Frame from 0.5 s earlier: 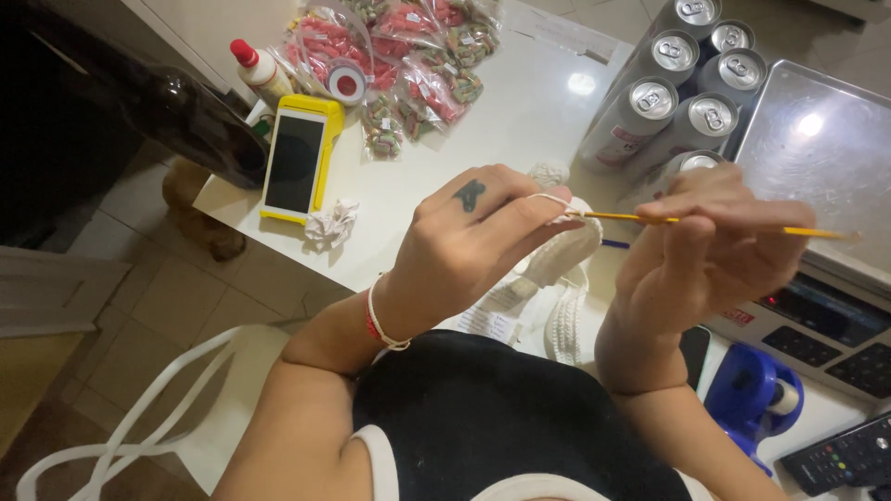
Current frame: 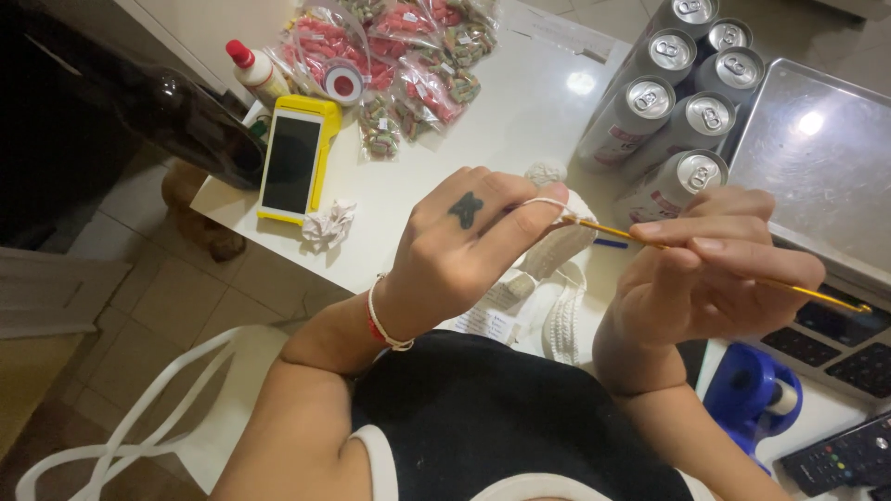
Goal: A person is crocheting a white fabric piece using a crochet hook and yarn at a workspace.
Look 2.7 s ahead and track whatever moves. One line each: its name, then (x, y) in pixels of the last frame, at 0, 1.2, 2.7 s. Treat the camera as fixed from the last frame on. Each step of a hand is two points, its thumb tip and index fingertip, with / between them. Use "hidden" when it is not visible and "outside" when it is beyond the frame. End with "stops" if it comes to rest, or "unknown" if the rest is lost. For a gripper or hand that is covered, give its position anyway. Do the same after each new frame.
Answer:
yellow crochet hook: (721, 264) (690, 209) (684, 205)
white crocheted fabric piece: (560, 242) (573, 262) (538, 302)
left hand: (562, 204)/(560, 202) (571, 240)/(581, 218) (551, 270)/(555, 274)
right hand: (683, 246)/(718, 258) (709, 194)/(710, 203) (689, 203)/(683, 204)

